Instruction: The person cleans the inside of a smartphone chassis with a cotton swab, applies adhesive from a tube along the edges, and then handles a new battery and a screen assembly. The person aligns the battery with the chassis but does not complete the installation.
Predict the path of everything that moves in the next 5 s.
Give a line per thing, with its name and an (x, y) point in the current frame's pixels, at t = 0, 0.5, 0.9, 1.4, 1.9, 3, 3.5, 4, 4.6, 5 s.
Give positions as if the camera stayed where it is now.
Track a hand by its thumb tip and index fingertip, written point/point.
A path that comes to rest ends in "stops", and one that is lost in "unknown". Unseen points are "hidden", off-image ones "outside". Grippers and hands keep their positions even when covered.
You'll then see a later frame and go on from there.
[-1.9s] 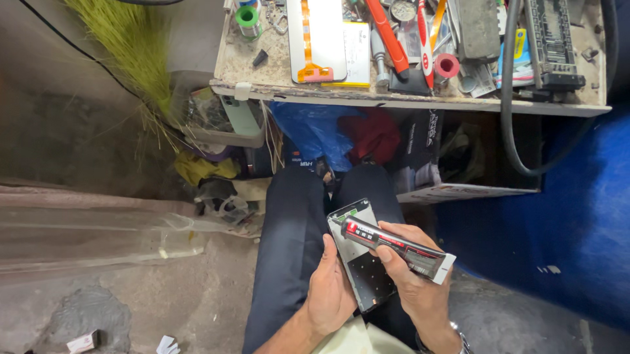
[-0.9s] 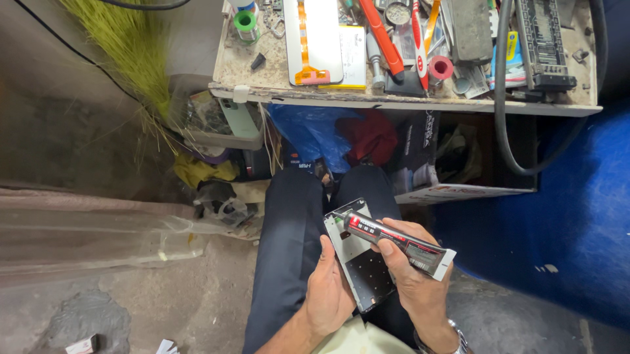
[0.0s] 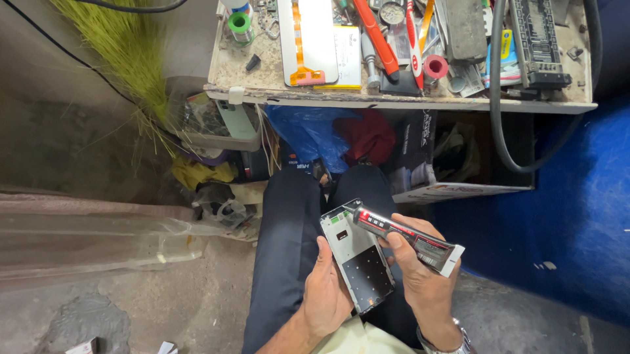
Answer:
smartphone chassis: (357, 257) (358, 257) (358, 257) (358, 257) (336, 237) hidden (305, 227) stops
black and red adhesive tube: (407, 240) (413, 237) (420, 235) (426, 235) (447, 210) (318, 195) (148, 223) (204, 214) (225, 221) (226, 223)
small black tube cap: (253, 63) (253, 63) (253, 63) (253, 63) (253, 63) (253, 63) (250, 106) (246, 162) (253, 196) (254, 196)
left hand: (319, 237)/(368, 231) (317, 238)/(369, 231) (317, 237)/(367, 223) (318, 237)/(367, 221) (318, 210)/(349, 209) (322, 201)/(311, 165) (183, 213)/(160, 189) (238, 210)/(206, 180) (255, 222)/(225, 186) (257, 224)/(226, 188)
right hand: (391, 235)/(397, 217) (398, 233)/(403, 214) (405, 232)/(410, 212) (411, 230)/(416, 212) (475, 203)/(443, 195) (358, 205)/(311, 216) (255, 58)/(226, 41) (249, 167)/(237, 154) (268, 186)/(255, 182) (269, 189)/(257, 182)

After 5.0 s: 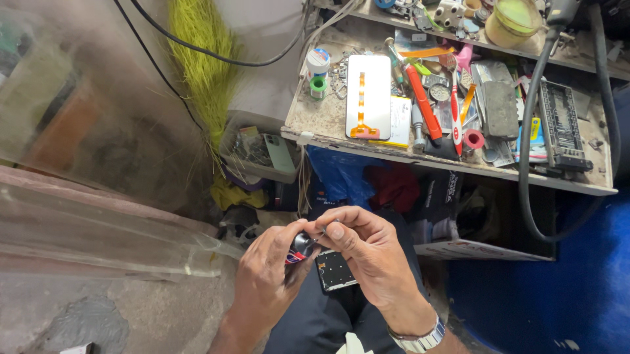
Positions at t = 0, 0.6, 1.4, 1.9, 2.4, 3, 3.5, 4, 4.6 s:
black and red adhesive tube: (297, 250) (298, 255) (312, 248) (346, 205) (488, 89) (471, 96) stops
small black tube cap: (322, 231) (324, 233) (327, 233) (334, 147) (485, 52) (476, 57) stops
screen assembly with orange flex cable: (368, 97) (368, 97) (368, 97) (368, 97) (368, 97) (368, 97) (374, 99) (368, 182) (243, 242)
left hand: (315, 255)/(301, 220) (308, 259)/(299, 216) (327, 249)/(313, 207) (355, 172)/(325, 122) (383, 138)/(342, 87) (388, 136)/(342, 72) (373, 111)/(337, 76) (355, 208)/(347, 174) (205, 231)/(244, 203)
right hand: (337, 227)/(324, 220) (332, 229)/(334, 224) (336, 231)/(333, 224) (334, 260)/(331, 208) (473, 113)/(503, 93) (470, 140)/(493, 105) (420, 171)/(432, 145) (391, 189)/(387, 163) (463, 229)/(467, 237)

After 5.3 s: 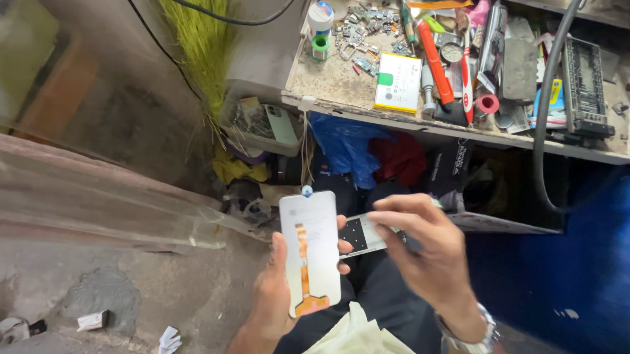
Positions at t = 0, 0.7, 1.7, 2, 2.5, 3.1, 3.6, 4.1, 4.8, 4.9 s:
screen assembly with orange flex cable: (310, 254) (321, 265) (316, 265) (314, 264) (313, 265) (286, 233) (231, 238) (219, 223) (226, 210) (234, 211)
left hand: (273, 237)/(330, 226) (296, 255)/(337, 241) (300, 267)/(330, 248) (298, 264)/(329, 246) (286, 246)/(330, 242) (258, 275)/(289, 215) (195, 294)/(264, 204) (182, 279)/(241, 180) (163, 223)/(241, 160) (172, 227)/(254, 162)
right hand: (381, 230)/(379, 216) (337, 220)/(331, 205) (345, 240)/(345, 229) (343, 238)/(344, 229) (358, 236)/(361, 227) (486, 256)/(496, 252) (478, 262)/(484, 255) (495, 262)/(507, 258) (522, 239)/(530, 235) (513, 228)/(517, 225)

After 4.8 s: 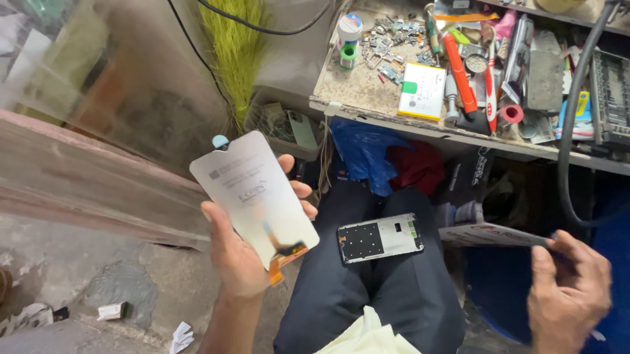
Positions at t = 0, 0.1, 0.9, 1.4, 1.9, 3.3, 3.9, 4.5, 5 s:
screen assembly with orange flex cable: (255, 202) (262, 202) (307, 203) (298, 203) (328, 223) (359, 285) (359, 289) (304, 278) (311, 269)
small blue backing strip: hidden hidden hidden hidden (380, 216) hidden hidden (353, 93) (351, 97)
left hand: (199, 208)/(270, 157) (207, 212)/(281, 159) (262, 204)/(330, 162) (247, 209)/(322, 163) (352, 260)/(308, 183) (361, 235)/(366, 222) (358, 252)/(357, 218) (295, 246)/(283, 200) (297, 228)/(282, 183)
right hand: (540, 251)/(550, 248) (531, 239)/(536, 237) (455, 246)/(457, 235) (419, 222)/(415, 210) (373, 239)/(352, 235) (374, 232)/(377, 221) (368, 254)/(373, 247) (364, 97)/(361, 91) (348, 176)/(341, 157)

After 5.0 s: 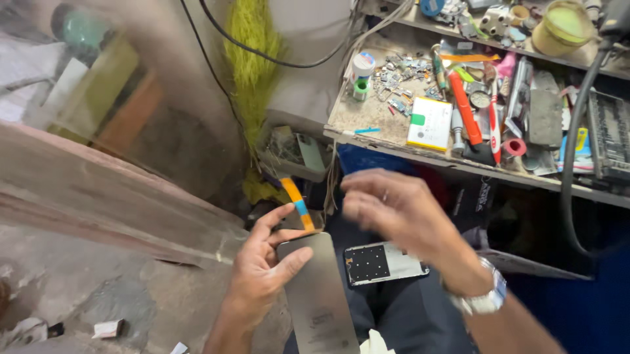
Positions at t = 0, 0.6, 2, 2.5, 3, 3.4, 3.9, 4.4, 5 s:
screen assembly with orange flex cable: (317, 297) (339, 248) (331, 264) (336, 269) (337, 268) (334, 268) (341, 270) (330, 267) (336, 261)
left hand: (304, 255)/(290, 211) (348, 291)/(308, 226) (319, 299)/(313, 240) (326, 306)/(315, 244) (324, 308)/(316, 244) (325, 308)/(315, 246) (324, 307)/(319, 247) (314, 304)/(308, 238) (304, 279)/(282, 233)
right hand: (355, 206)/(347, 187) (370, 231)/(360, 228) (382, 240)/(372, 248) (382, 242)/(372, 248) (374, 244)/(365, 245) (362, 254)/(365, 240) (369, 241)/(365, 240) (365, 253)/(355, 244) (383, 239)/(375, 246)

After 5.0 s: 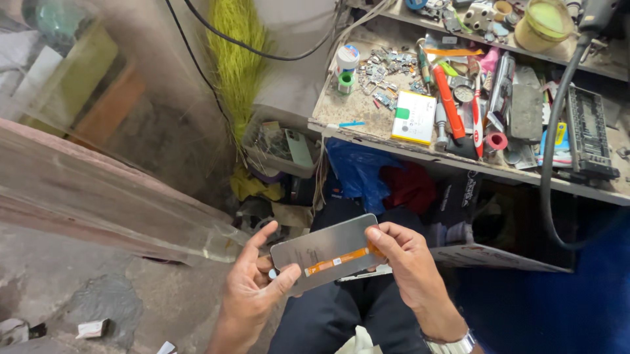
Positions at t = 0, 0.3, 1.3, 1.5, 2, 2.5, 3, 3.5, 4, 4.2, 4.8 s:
smartphone chassis: (372, 271) (372, 271) (372, 271) (372, 271) (372, 271) (384, 254) (400, 230) (376, 256) (392, 251) (392, 263) (417, 263)
screen assembly with orange flex cable: (328, 255) (335, 266) (369, 307) (380, 300) (506, 258) (494, 266) (504, 260) (508, 267) (471, 261) (486, 271) (396, 246)
left hand: (295, 272)/(274, 227) (303, 281)/(275, 225) (338, 285)/(338, 219) (321, 282)/(311, 217) (339, 301)/(317, 232) (342, 292)/(306, 221) (303, 287)/(269, 195) (262, 317)/(226, 209) (271, 320)/(234, 212) (261, 331)/(236, 215) (283, 309)/(308, 205)
right hand: (375, 234)/(367, 241) (388, 214)/(375, 243) (406, 299)/(357, 312) (426, 298)/(375, 303) (542, 288)/(496, 254) (522, 298)/(479, 261) (535, 303)/(484, 252) (541, 303)/(491, 253) (505, 286)/(461, 256) (509, 304)/(466, 258) (384, 299)/(370, 251)

